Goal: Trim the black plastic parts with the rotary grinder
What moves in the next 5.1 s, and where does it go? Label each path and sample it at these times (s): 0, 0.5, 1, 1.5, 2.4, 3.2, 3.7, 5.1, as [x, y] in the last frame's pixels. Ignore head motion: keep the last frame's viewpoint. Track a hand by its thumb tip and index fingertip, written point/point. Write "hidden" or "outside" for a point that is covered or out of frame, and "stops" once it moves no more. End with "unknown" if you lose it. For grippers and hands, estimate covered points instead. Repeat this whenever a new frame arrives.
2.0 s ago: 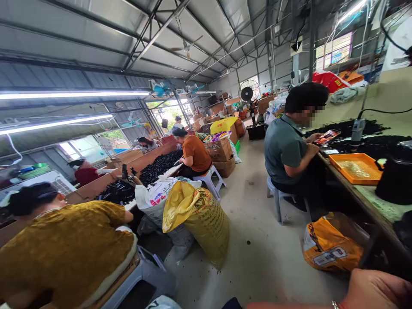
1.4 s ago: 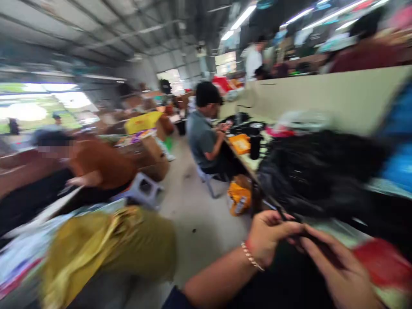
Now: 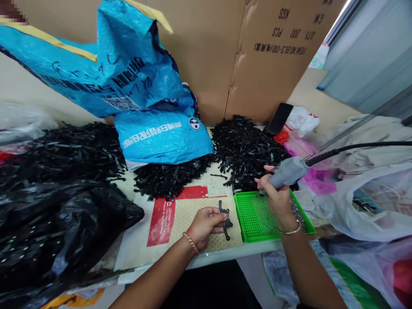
grey corded rotary tool: [285, 174] [287, 180] [280, 179] [280, 179] [266, 189] [265, 190] [266, 194] [260, 194]
right hand: [262, 179]/[266, 170] [266, 179]/[264, 176] [259, 180]/[259, 177] [261, 180]/[260, 176] [245, 190]/[240, 186] [243, 191]/[239, 187] [241, 195]/[239, 190] [236, 198]/[235, 196]

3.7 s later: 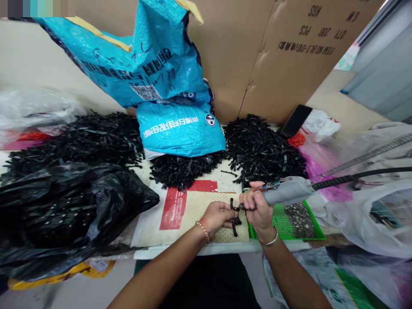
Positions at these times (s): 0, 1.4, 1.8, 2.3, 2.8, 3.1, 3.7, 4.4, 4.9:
grey corded rotary tool: [283, 191] [277, 191] [273, 185] [304, 184] [297, 183] [295, 183] [301, 185] [289, 198] [287, 200]
right hand: [256, 191]/[253, 187] [250, 193]/[249, 192] [251, 192]/[246, 187] [280, 183]/[279, 178] [276, 183]/[275, 179] [275, 183]/[274, 179] [279, 183]/[279, 178] [261, 199]/[256, 194] [259, 201]/[256, 196]

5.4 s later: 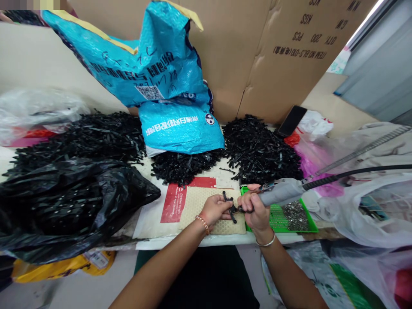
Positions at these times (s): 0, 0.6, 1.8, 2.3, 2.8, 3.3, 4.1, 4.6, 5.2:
grey corded rotary tool: [278, 192] [271, 194] [290, 177] [287, 177] [301, 178] [275, 180] [272, 183] stops
right hand: [253, 194]/[250, 189] [246, 198]/[244, 195] [271, 178]/[269, 175] [268, 178]/[268, 175] [278, 177]/[277, 172] [251, 181]/[248, 178] stops

